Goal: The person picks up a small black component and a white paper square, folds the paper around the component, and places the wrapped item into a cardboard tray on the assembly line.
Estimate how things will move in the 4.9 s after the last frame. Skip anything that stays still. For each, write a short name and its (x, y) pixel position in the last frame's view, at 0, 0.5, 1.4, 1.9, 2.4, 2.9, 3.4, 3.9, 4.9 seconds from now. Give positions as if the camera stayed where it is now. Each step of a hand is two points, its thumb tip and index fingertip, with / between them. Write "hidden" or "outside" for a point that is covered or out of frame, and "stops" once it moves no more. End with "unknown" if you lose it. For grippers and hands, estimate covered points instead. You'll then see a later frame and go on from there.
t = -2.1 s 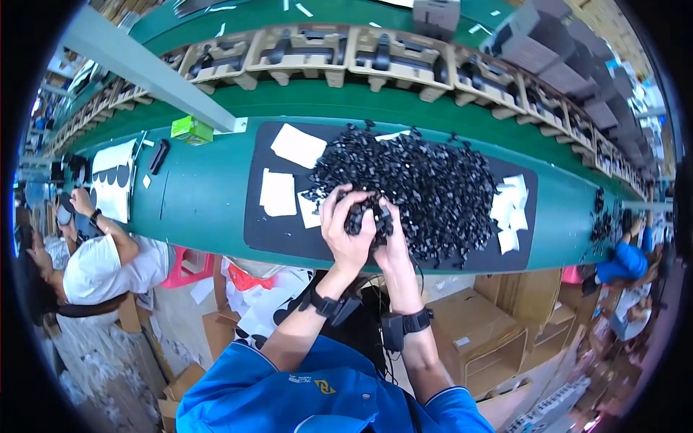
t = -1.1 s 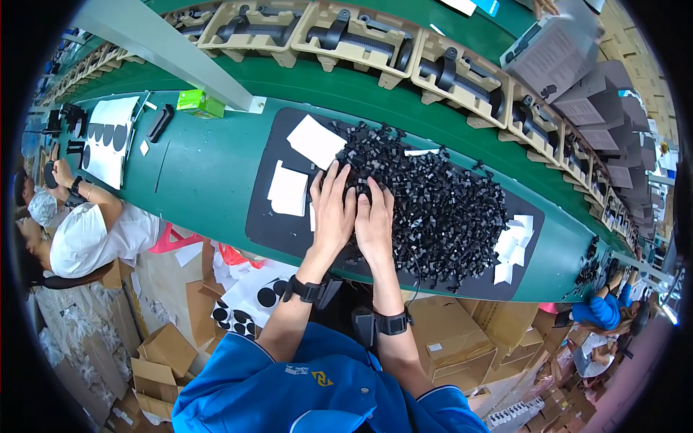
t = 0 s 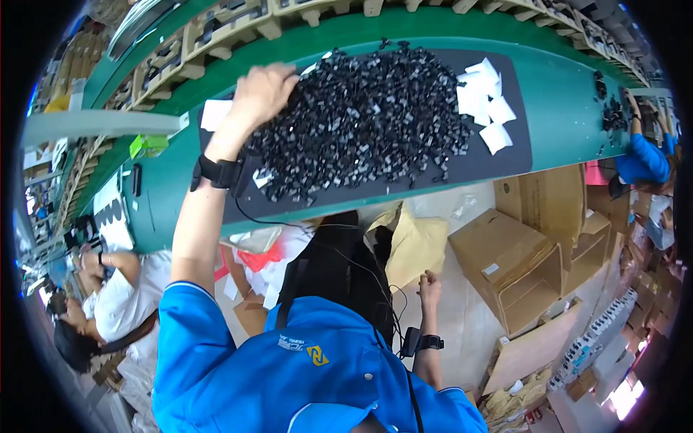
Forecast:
tan sack: (413, 245) (412, 246) (412, 261) (427, 250) stops
red plastic stool: hidden hidden hidden hidden hidden (443, 207) (501, 193) stops
white paper packet: (496, 137) (496, 137) (496, 137) (496, 137) (496, 137) (496, 137) (496, 137) (496, 137) (551, 184)
left hand: (292, 78)/(289, 71) (302, 225)/(305, 216) (300, 204)/(317, 200) (285, 216)/(298, 211) (257, 246)/(257, 232) (218, 223)/(215, 201) (175, 224)/(171, 211) (166, 176)/(162, 161) (485, 123)/(506, 103)
right hand: (420, 274)/(425, 272) (379, 269)/(406, 265) (410, 330)/(412, 330) (440, 197)/(441, 192) (426, 162)/(422, 159) (456, 225)/(452, 217) (497, 213)/(492, 212) (504, 135)/(509, 129) (545, 192)/(543, 192)

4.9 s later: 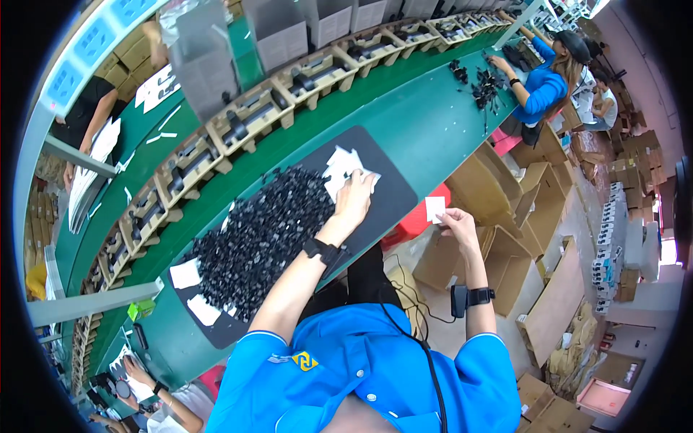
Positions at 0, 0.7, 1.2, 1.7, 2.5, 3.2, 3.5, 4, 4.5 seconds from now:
white paper packet: (435, 209) (444, 46) (422, 38) hidden hidden hidden hidden hidden hidden
white paper packet: (370, 180) (344, 197) (333, 182) (338, 150) hidden hidden (393, 49) hidden hidden
left hand: (365, 196)/(373, 174) (357, 204)/(362, 185) (340, 183)/(335, 170) (343, 149)/(333, 131) (184, 169)/(159, 155) (157, 356)/(139, 360) (150, 336)/(133, 336) (150, 317)/(136, 315) (223, 330)/(219, 333)
right hand: (440, 213)/(440, 213) (442, 52)/(445, 53) (426, 41)/(427, 41) (366, 91)/(365, 110) (401, 46)/(402, 41) (387, 45)/(387, 43) (395, 44)/(396, 46) (388, 45)/(385, 41) (284, 204)/(280, 201)

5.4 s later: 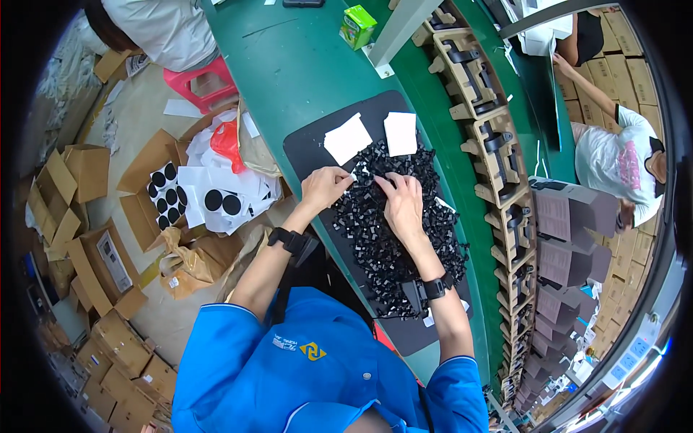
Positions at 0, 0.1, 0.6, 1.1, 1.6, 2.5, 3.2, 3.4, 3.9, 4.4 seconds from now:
stack of white paper squares: (348, 140) (348, 140) (338, 140) (345, 131) (434, 228) (456, 330) (456, 315) (471, 308) (449, 275) (427, 289)
white paper square: (351, 178) (350, 178) (339, 163) (309, 132) (388, 198) (451, 277) hidden hidden hidden hidden
left hand: (351, 184)/(345, 176) (349, 182)/(344, 176) (327, 165)/(322, 164) (296, 134)/(298, 131) (373, 184)/(381, 181) (472, 277)/(480, 285) (457, 321)/(468, 299) (463, 324)/(484, 284) (460, 286)/(472, 252) (427, 298)/(434, 289)
right hand: (390, 191)/(381, 171) (381, 180)/(373, 157) (350, 146)/(342, 131) (354, 147)/(360, 112) (469, 240)/(418, 195) (471, 357)/(462, 297) (468, 340)/(459, 297) (457, 326)/(460, 294) (425, 293)/(464, 276) (404, 306)/(457, 295)

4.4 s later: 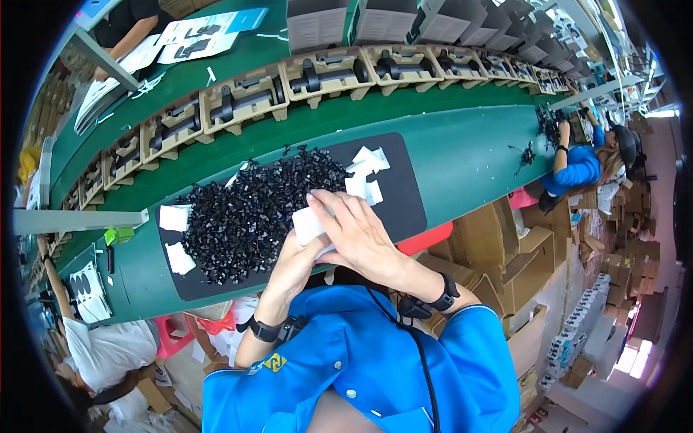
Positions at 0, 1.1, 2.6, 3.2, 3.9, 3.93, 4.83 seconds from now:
stack of white paper squares: (310, 225) (341, 158) (377, 99) (273, 140) (262, 238) (262, 236) (229, 290)
white paper square: hidden hidden (396, 107) (419, 66) hidden hidden hidden
left hand: (321, 227)/(326, 208) (346, 169)/(340, 153) (385, 104)/(379, 89) (296, 135)/(285, 125) (283, 222)/(281, 207) (279, 228)/(277, 212) (254, 297)/(259, 272)
right hand: (325, 252)/(312, 199) (367, 168)/(369, 167) (408, 107)/(406, 103) (427, 68)/(429, 71) (298, 239)/(266, 195) (293, 242)/(263, 200) (240, 299)/(227, 286)

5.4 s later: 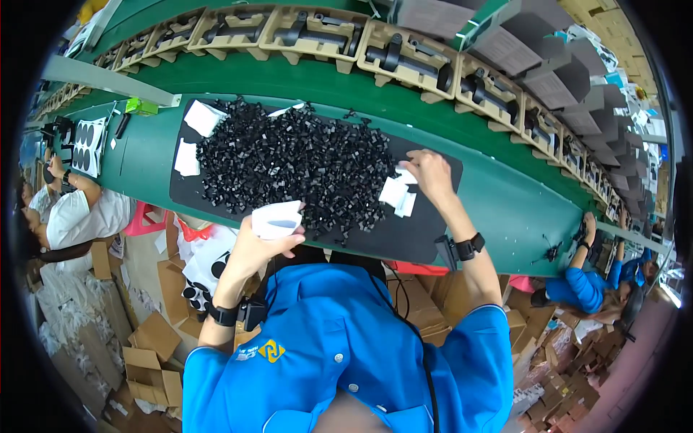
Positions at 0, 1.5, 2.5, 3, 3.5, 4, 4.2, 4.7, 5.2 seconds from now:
stack of white paper squares: (276, 220) (229, 222) (251, 226) (211, 200) (261, 209) (355, 198) (377, 190) (422, 192) (369, 123)
white paper square: hidden hidden (267, 232) (236, 210) (288, 233) (375, 233) (407, 229) (437, 222) (484, 165)
small black component: hidden (358, 122) (305, 163) (247, 215) hidden hidden hidden hidden hidden
left hand: (304, 241)/(303, 211) (251, 233)/(249, 202) (262, 255)/(279, 192) (235, 227)/(231, 156) (278, 236)/(278, 167) (364, 215)/(365, 165) (400, 222)/(383, 154) (439, 213)/(433, 158) (380, 120)/(375, 123)
right hand: (410, 161)/(411, 157) (358, 122)/(364, 115) (294, 259)/(287, 245) (245, 233)/(239, 202) (298, 238)/(292, 217) (405, 241)/(389, 231) (433, 245)/(432, 222) (441, 224)/(446, 218) (493, 176)/(497, 178)

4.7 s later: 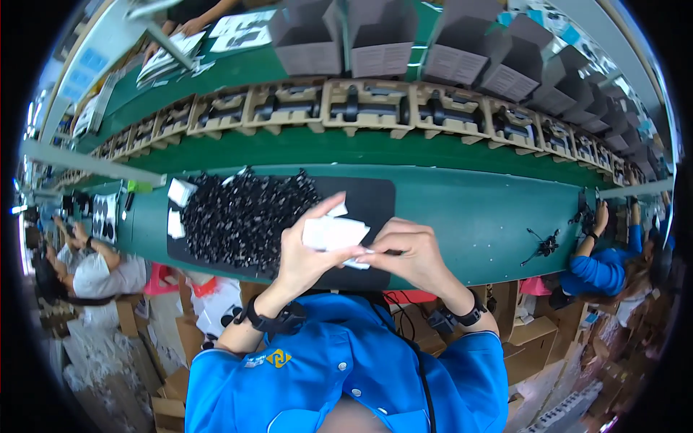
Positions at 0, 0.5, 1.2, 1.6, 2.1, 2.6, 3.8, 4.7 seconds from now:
stack of white paper squares: (332, 233) (290, 178) (242, 195) (270, 220) (220, 262) (205, 293) (193, 264) (183, 244)
white paper square: (357, 260) (423, 186) (475, 119) hidden hidden hidden hidden hidden
white paper square: hidden hidden hidden hidden hidden hidden (185, 264) (203, 248)
left hand: (357, 250)/(339, 198) (297, 173)/(301, 175) (244, 185)/(249, 188) (272, 221)/(284, 213) (228, 269)/(238, 258) (212, 316)/(223, 301) (202, 277)/(199, 243) (195, 258)/(193, 219)
right hand: (363, 261)/(372, 253) (437, 194)/(443, 196) (476, 125)/(482, 127) (287, 259)/(283, 198) (232, 279)/(217, 258) (210, 305)/(212, 306) (182, 272)/(170, 258) (209, 260)/(195, 242)

